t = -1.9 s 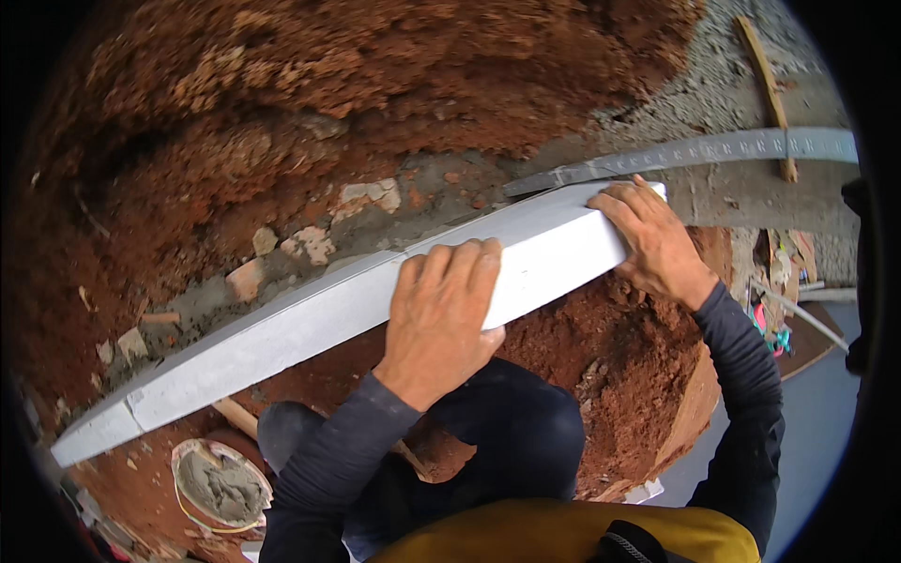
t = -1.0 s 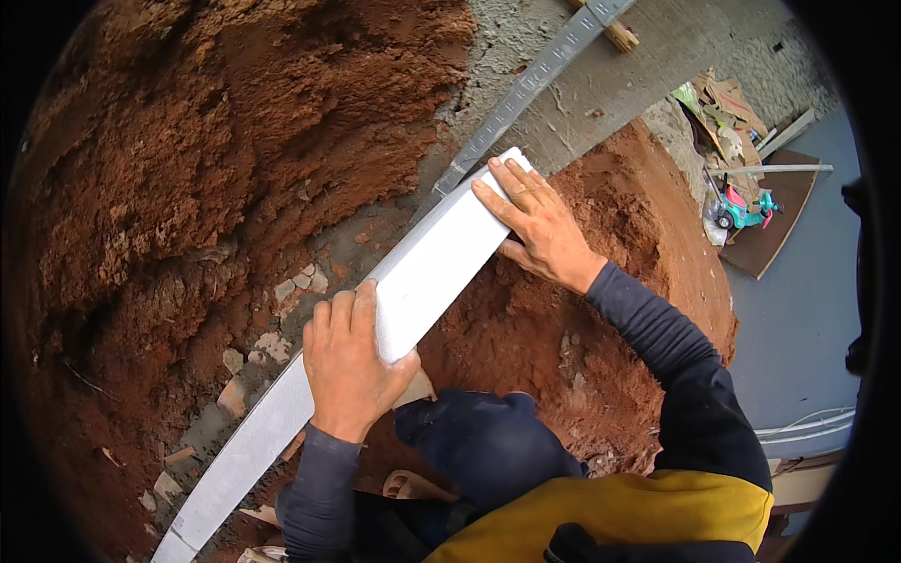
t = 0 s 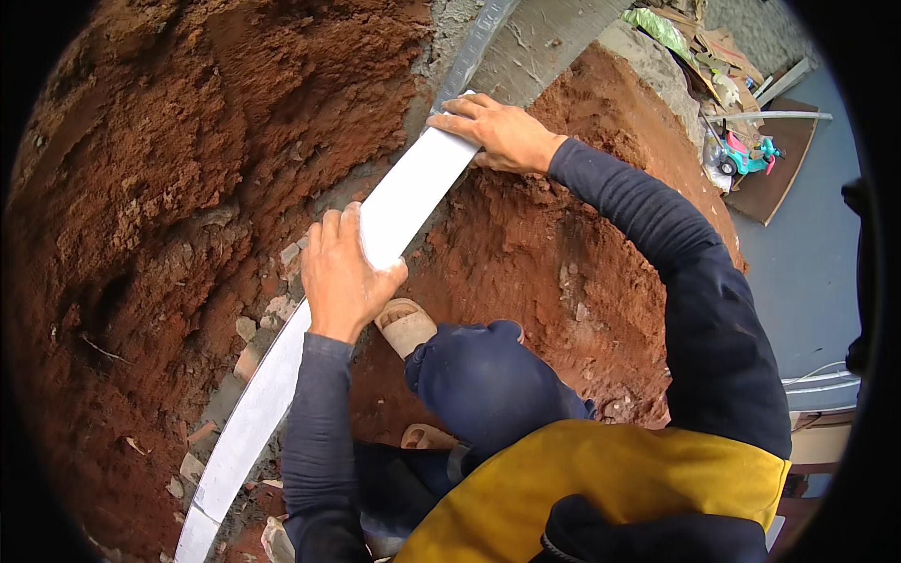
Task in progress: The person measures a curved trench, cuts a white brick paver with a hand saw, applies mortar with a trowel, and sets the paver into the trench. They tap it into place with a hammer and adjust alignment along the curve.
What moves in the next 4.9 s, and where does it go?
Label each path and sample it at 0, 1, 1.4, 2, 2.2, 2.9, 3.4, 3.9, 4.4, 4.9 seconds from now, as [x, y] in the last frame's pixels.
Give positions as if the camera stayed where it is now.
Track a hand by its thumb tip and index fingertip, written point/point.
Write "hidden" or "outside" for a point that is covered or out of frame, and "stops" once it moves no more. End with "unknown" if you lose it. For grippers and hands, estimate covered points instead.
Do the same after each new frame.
white concrete block: [412, 190] [413, 195] [419, 198] [413, 199] [412, 199] [421, 188] [414, 208] [413, 213] [404, 228] [410, 231]
left hand: [390, 265]/[353, 207] [391, 269]/[354, 214] [394, 269]/[355, 217] [390, 267]/[354, 216] [390, 267]/[354, 216] [386, 270]/[348, 218] [388, 276]/[349, 223] [390, 275]/[352, 221] [382, 321]/[315, 273] [384, 304]/[335, 258]
right hand: [477, 158]/[432, 119] [471, 166]/[431, 130] [472, 170]/[433, 134] [467, 167]/[430, 135] [467, 172]/[428, 135] [427, 66]/[414, 36] [379, 115]/[365, 65] [348, 174]/[334, 112] [380, 203]/[357, 152] [350, 187]/[339, 127]

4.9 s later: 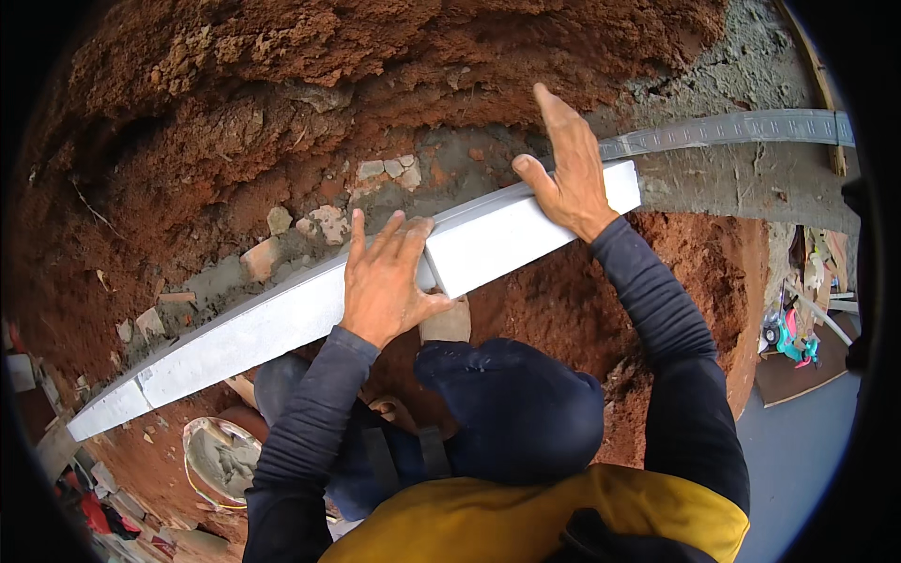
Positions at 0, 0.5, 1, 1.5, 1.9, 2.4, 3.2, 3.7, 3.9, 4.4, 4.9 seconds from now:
white concrete block: [518, 235] [510, 231] [537, 202] [543, 194] stops
wooden-handled hatchet: hidden hidden hidden outside outside outside hidden [656, 262] [680, 252] [619, 231] [603, 231]
left hand: [450, 296]/[429, 219] [446, 290]/[429, 215] [475, 277]/[433, 197] [364, 467]/[360, 464] outside outside [44, 402]/[29, 316] [505, 246]/[524, 171] stops
right hand: [503, 163]/[530, 87] [493, 157]/[513, 91] [527, 123]/[531, 84] [405, 71]/[404, 61] [274, 296]/[275, 276] [280, 349]/[266, 331] [249, 549]/[189, 447] [667, 315]/[683, 291] [659, 291]/[678, 275] [620, 266]/[633, 260] [605, 268]/[619, 260]

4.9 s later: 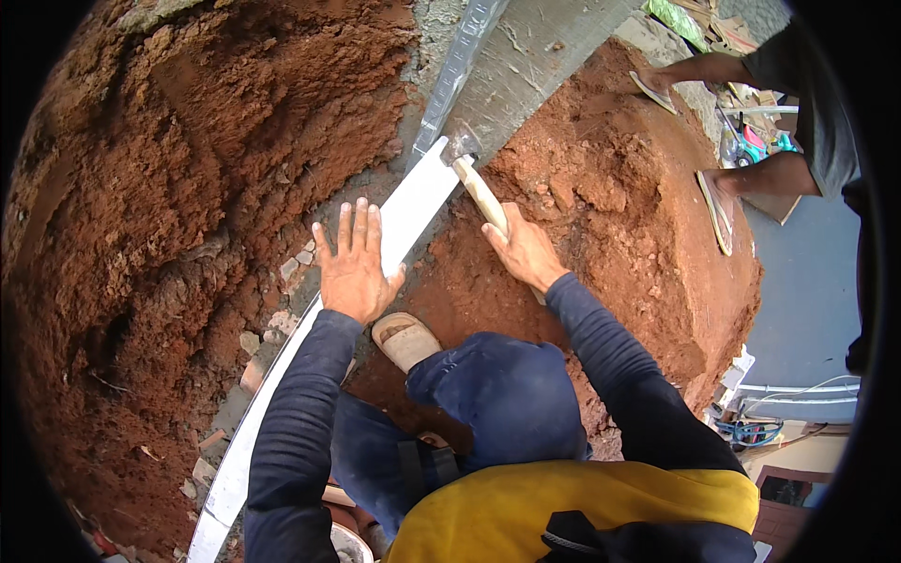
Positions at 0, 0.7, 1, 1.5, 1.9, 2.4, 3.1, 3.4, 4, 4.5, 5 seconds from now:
wooden-handled hatchet: [483, 197] [477, 204] [500, 204] [451, 254] [440, 257] [417, 258] [420, 272] [421, 281] [478, 211] [480, 203] [498, 173]
left hand: [397, 265]/[371, 208] [399, 261]/[372, 204] [337, 279]/[311, 255] [345, 297]/[320, 289] [346, 298]/[325, 295] [342, 292]/[320, 294] [339, 289]/[317, 288] [338, 289]/[319, 292] [333, 291]/[314, 294] [341, 291]/[315, 293] [343, 294]/[316, 287]
right hand: [485, 227]/[501, 211] [486, 219]/[504, 206] [495, 238]/[505, 215] [457, 281]/[469, 253] [453, 287]/[461, 260] [431, 294]/[442, 265] [443, 320]/[451, 288] [435, 317]/[446, 290] [480, 238]/[498, 228] [480, 234]/[500, 227] [488, 218]/[503, 213]

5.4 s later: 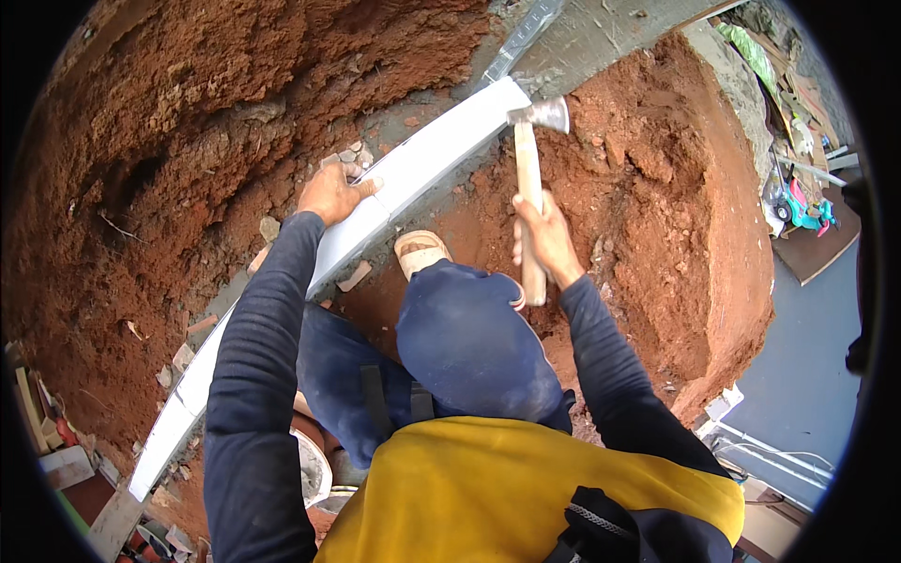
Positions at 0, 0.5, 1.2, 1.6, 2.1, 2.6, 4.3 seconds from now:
wooden-handled hatchet: [529, 180] [438, 238] [538, 188] [532, 143] [530, 146] [543, 133] [451, 204]
left hand: [377, 184]/[356, 178] [378, 186]/[354, 177] [380, 190]/[353, 183] [379, 191]/[352, 185] [379, 189]/[352, 181] [384, 188]/[357, 182] [398, 219]/[363, 184]
right hand: [517, 200]/[521, 205] [446, 209]/[437, 222] [530, 221]/[538, 210] [539, 160]/[560, 152] [528, 169]/[547, 166] [530, 174]/[546, 167] [478, 234]/[489, 213]

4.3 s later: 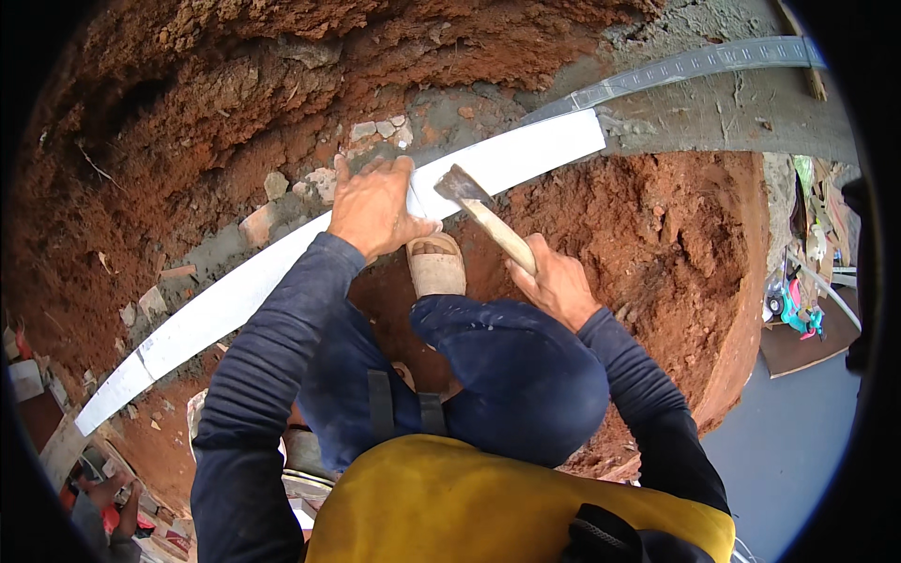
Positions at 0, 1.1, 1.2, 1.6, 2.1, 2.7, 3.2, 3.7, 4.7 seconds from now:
wooden-handled hatchet: [493, 225] [522, 212] [550, 198] [603, 181] [559, 258] [539, 250] [597, 261] [581, 202] [590, 204]
left hand: [432, 226]/[402, 172] [416, 191]/[394, 174] [414, 192]/[391, 173] [415, 191]/[392, 176] [449, 234]/[427, 159] [452, 229]/[442, 159] [444, 229]/[452, 175] [445, 233]/[449, 179] [436, 228]/[389, 148]
right hand: [512, 267]/[529, 247] [530, 254]/[548, 243] [547, 241]/[564, 230] [582, 210]/[595, 216] [565, 289]/[554, 290] [549, 225]/[519, 232] [589, 279]/[585, 276] [567, 233]/[585, 225] [581, 229]/[596, 214]

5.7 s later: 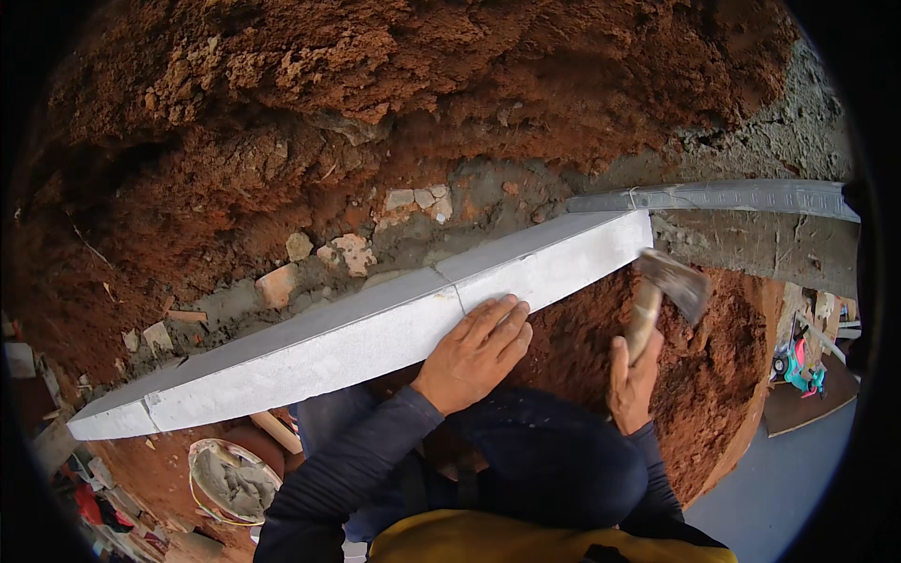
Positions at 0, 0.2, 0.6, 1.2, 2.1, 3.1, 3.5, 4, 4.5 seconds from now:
wooden-handled hatchet: [643, 317] [619, 316] [554, 363] [583, 402] [627, 339] [575, 518] [672, 514] [724, 434] [745, 459]
left hand: [510, 356]/[528, 333] [497, 353]/[510, 321] [463, 346]/[448, 269] [455, 340]/[434, 274] [459, 339]/[434, 268] [561, 237]/[547, 220] outside/[375, 535] outside/[352, 558] outside/[383, 556]
right hand: [620, 337]/[638, 325] [606, 347]/[618, 340] [557, 385]/[546, 387] [569, 364]/[534, 370] [587, 359]/[595, 349] [524, 544]/[535, 526] [637, 511]/[634, 497] [701, 441]/[711, 437] [712, 377]/[707, 365]

